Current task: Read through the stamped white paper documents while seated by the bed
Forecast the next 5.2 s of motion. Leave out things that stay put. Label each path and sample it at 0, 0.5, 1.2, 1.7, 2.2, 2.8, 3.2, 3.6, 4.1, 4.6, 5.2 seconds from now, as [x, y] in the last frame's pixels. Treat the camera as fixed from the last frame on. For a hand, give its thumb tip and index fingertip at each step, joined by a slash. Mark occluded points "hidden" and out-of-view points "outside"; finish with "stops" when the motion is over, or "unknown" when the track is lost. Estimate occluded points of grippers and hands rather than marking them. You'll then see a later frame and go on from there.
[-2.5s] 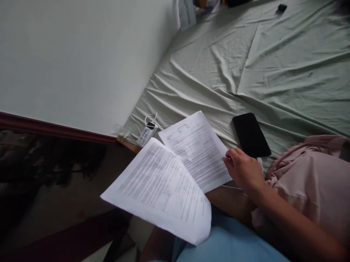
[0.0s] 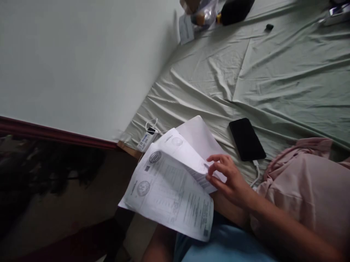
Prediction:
stamped white paper documents: [174, 180] [176, 182] [190, 173] [193, 174] [201, 173] [201, 176] [202, 172] [210, 187] [210, 205] [214, 204] [215, 208]
right hand: [209, 175]/[210, 177] [223, 161]/[223, 157] [236, 155]/[236, 151] [220, 163]/[213, 159] [226, 157]/[222, 158] [224, 162]/[219, 165] [226, 159]/[225, 165] [241, 152]/[239, 132] [216, 160]/[215, 158] [221, 157]/[223, 160] [205, 163]/[197, 160]

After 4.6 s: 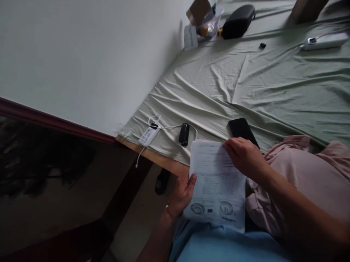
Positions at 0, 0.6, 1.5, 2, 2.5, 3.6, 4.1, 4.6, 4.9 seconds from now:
stamped white paper documents: [217, 186] [219, 185] [222, 185] [222, 185] [218, 185] [213, 176] [212, 172] [214, 176] [212, 174]
left hand: [195, 174]/[201, 175] [196, 177]/[195, 188] [198, 179]/[198, 188] [196, 179]/[199, 186] [190, 182]/[194, 186] [179, 164]/[183, 171] [181, 150]/[183, 153] [181, 146]/[181, 151] [181, 143]/[182, 149]
right hand: [224, 145]/[225, 149] [213, 145]/[207, 143] [212, 145]/[211, 148] [211, 142]/[210, 139] [207, 141]/[210, 145] [220, 152]/[223, 159] [221, 148]/[227, 157] stops

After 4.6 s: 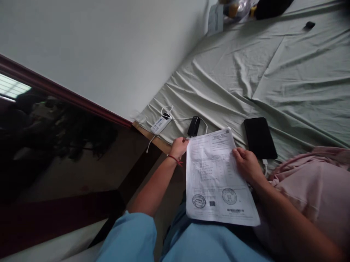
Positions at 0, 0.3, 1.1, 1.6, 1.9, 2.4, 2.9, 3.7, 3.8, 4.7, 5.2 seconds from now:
stamped white paper documents: [218, 176] [216, 173] [216, 172] [215, 171] [218, 175] [215, 176] [219, 176] [220, 177] [219, 177] [215, 164] [208, 148]
left hand: [189, 139]/[188, 144] [189, 137]/[189, 142] [191, 140]/[190, 142] [188, 137]/[187, 144] [187, 140]/[187, 148] [192, 141]/[190, 146] [185, 137]/[188, 135] [193, 134]/[197, 131] [190, 135]/[197, 131] [180, 155]/[194, 159] [184, 152]/[188, 159]
right hand: [231, 148]/[237, 159] [232, 148]/[235, 158] [233, 149]/[233, 157] [232, 148]/[232, 155] [233, 149]/[233, 156] [232, 150]/[234, 158] [235, 150]/[235, 157] [235, 150]/[237, 158] [235, 149]/[237, 158] [238, 146]/[239, 156] [234, 148]/[232, 150]

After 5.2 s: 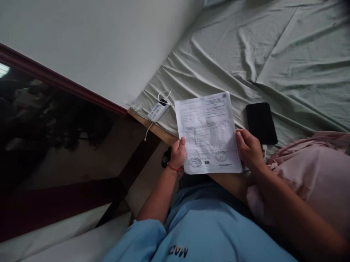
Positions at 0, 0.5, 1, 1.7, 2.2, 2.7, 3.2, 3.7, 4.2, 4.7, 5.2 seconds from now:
stamped white paper documents: [208, 134] [211, 133] [212, 133] [208, 133] [211, 136] [210, 137] [212, 137] [212, 143] [216, 157] [217, 161] [217, 167]
left hand: [183, 138]/[187, 146] [187, 138]/[188, 147] [188, 139]/[190, 147] [185, 136]/[191, 140] [186, 136]/[190, 144] [186, 136]/[189, 145] [188, 135]/[191, 144] [188, 141]/[188, 152] [182, 136]/[189, 140] [189, 134]/[193, 138] [191, 127]/[190, 134]
right hand: [236, 133]/[232, 136] [234, 133]/[232, 137] [233, 134]/[232, 138] [233, 134]/[231, 138] [234, 134]/[232, 138] [234, 134]/[231, 138] [236, 133]/[232, 137] [235, 131]/[230, 131] [230, 136]/[225, 135] [231, 135]/[232, 144] [234, 135]/[236, 145]

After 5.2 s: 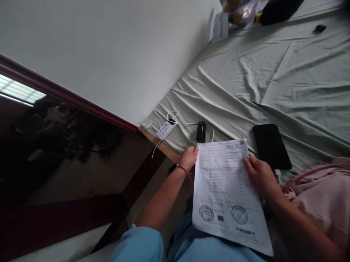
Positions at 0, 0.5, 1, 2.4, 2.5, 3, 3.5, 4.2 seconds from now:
stamped white paper documents: [227, 194] [227, 192] [228, 187] [224, 182] [226, 181] [216, 161] stops
left hand: [198, 147]/[198, 154] [199, 145]/[198, 151] [198, 143]/[199, 146] [182, 155]/[197, 156] [187, 160]/[201, 165] [193, 159]/[200, 161] [194, 158]/[198, 166] [194, 159]/[195, 165]
right hand: [243, 159]/[246, 168] [244, 157]/[246, 167] [246, 156]/[245, 165] [246, 157]/[240, 158] stops

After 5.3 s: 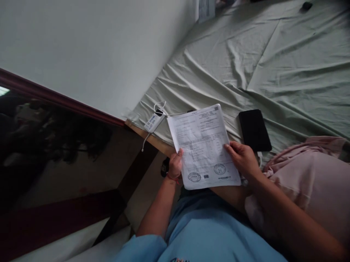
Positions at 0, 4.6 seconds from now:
stamped white paper documents: [203, 147] [207, 153]
left hand: [182, 149]/[185, 156] [178, 160]/[178, 156]

